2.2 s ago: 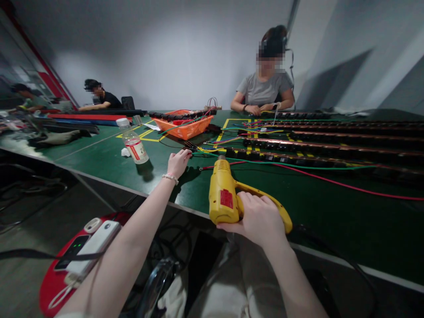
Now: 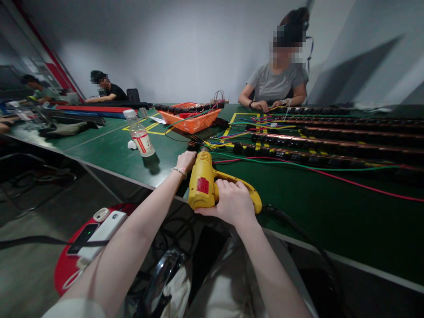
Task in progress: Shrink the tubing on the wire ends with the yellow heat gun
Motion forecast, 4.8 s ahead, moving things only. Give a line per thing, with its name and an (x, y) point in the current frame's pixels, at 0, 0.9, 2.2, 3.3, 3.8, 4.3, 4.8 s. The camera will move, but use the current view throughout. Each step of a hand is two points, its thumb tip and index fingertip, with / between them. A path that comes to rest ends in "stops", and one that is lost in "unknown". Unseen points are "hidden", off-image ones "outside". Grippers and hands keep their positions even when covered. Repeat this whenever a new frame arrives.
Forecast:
yellow heat gun: (209, 183) (257, 194) (205, 185) (269, 197) (241, 190) (213, 184) (219, 186)
right hand: (196, 207)/(218, 190) (243, 228)/(266, 206) (189, 214)/(213, 194) (255, 227)/(278, 208) (224, 221)/(250, 204) (197, 210)/(222, 193) (205, 214)/(228, 196)

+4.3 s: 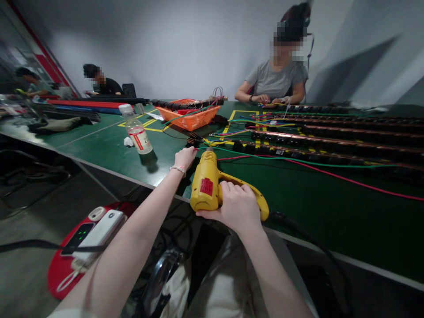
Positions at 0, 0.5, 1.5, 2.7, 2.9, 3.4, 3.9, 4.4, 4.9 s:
yellow heat gun: (213, 183) (220, 184) (264, 192) (205, 182) (213, 184) (250, 189) (267, 191) (230, 183) (203, 181)
right hand: (197, 209)/(222, 192) (205, 213)/(228, 195) (251, 222)/(276, 208) (188, 207)/(213, 192) (196, 212)/(221, 193) (238, 219)/(261, 201) (251, 220)/(276, 205) (218, 202)/(240, 195) (184, 208)/(211, 192)

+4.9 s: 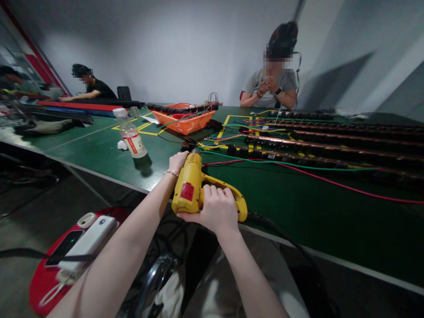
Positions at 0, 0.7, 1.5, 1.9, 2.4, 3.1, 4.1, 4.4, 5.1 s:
yellow heat gun: (197, 185) (231, 190) (261, 197) (231, 189) (194, 185) (229, 190) (252, 194) (228, 190) (200, 187)
right hand: (177, 213)/(205, 196) (217, 220)/(241, 201) (246, 224)/(272, 212) (215, 214)/(240, 202) (176, 215)/(203, 198) (214, 219)/(238, 202) (235, 223)/(261, 210) (209, 218)/(236, 204) (180, 219)/(208, 197)

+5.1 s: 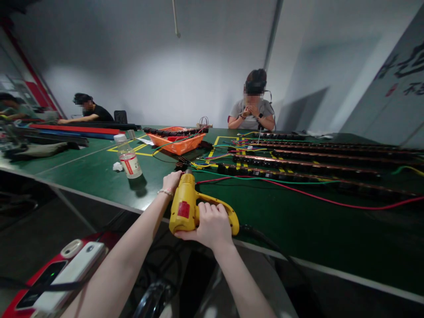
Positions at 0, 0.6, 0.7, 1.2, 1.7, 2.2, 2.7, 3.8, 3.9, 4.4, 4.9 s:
yellow heat gun: (192, 204) (227, 208) (234, 209) (254, 212) (222, 206) (192, 202) (201, 205) (245, 208) (240, 208) (214, 206) (190, 203)
right hand: (174, 236)/(199, 213) (215, 236)/(237, 220) (223, 238)/(244, 221) (242, 238)/(263, 226) (208, 233)/(232, 219) (176, 230)/(200, 214) (186, 234)/(209, 213) (233, 235)/(256, 224) (228, 231)/(251, 223) (200, 229)/(223, 220) (171, 231)/(197, 213)

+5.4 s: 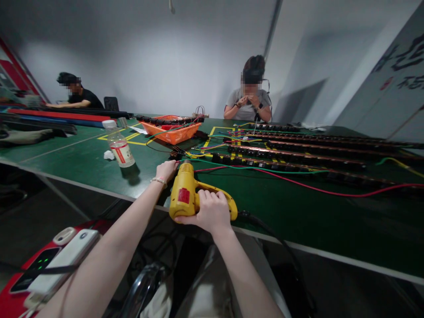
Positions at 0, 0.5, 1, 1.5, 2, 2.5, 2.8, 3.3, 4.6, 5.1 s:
yellow heat gun: (191, 192) (224, 193) (240, 195) (211, 193) (183, 192) (193, 192) (216, 192) (236, 195) (186, 196) (222, 207)
right hand: (175, 218)/(199, 200) (212, 217)/(232, 203) (228, 220)/(248, 208) (198, 213)/(219, 205) (164, 220)/(192, 202) (177, 220)/(202, 201) (205, 215)/(225, 203) (229, 212)/(245, 207) (169, 227)/(195, 206) (215, 242)/(232, 214)

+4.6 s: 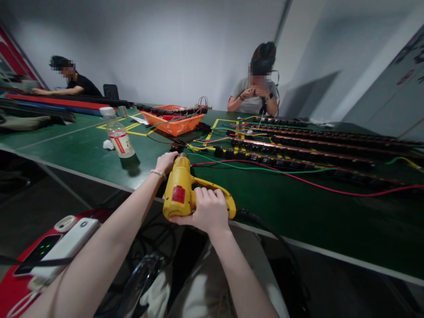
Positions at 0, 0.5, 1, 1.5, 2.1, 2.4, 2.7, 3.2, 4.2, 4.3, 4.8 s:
yellow heat gun: (187, 189) (224, 202) (234, 206) (237, 188) (236, 187) (236, 188) (236, 187) (212, 187) (184, 187) (188, 187) (224, 191)
red wire with ring terminal: (286, 175) (286, 175) (285, 174) (284, 175) (288, 175) (286, 175) (280, 175) (277, 176) (278, 173) stops
left hand: (179, 158)/(179, 160) (186, 159)/(181, 167) (193, 166)/(192, 167) (191, 162)/(191, 162) (196, 170)/(193, 175) (199, 176)/(193, 176) (190, 156)/(188, 158) (181, 151)/(179, 156) stops
right hand: (168, 220)/(196, 199) (215, 237)/(233, 209) (228, 236)/(242, 212) (225, 208)/(243, 197) (224, 209)/(244, 175) (225, 208)/(241, 175) (224, 212)/(239, 177) (198, 219)/(215, 175) (169, 218)/(187, 175) (174, 219)/(190, 176) (212, 222)/(228, 180)

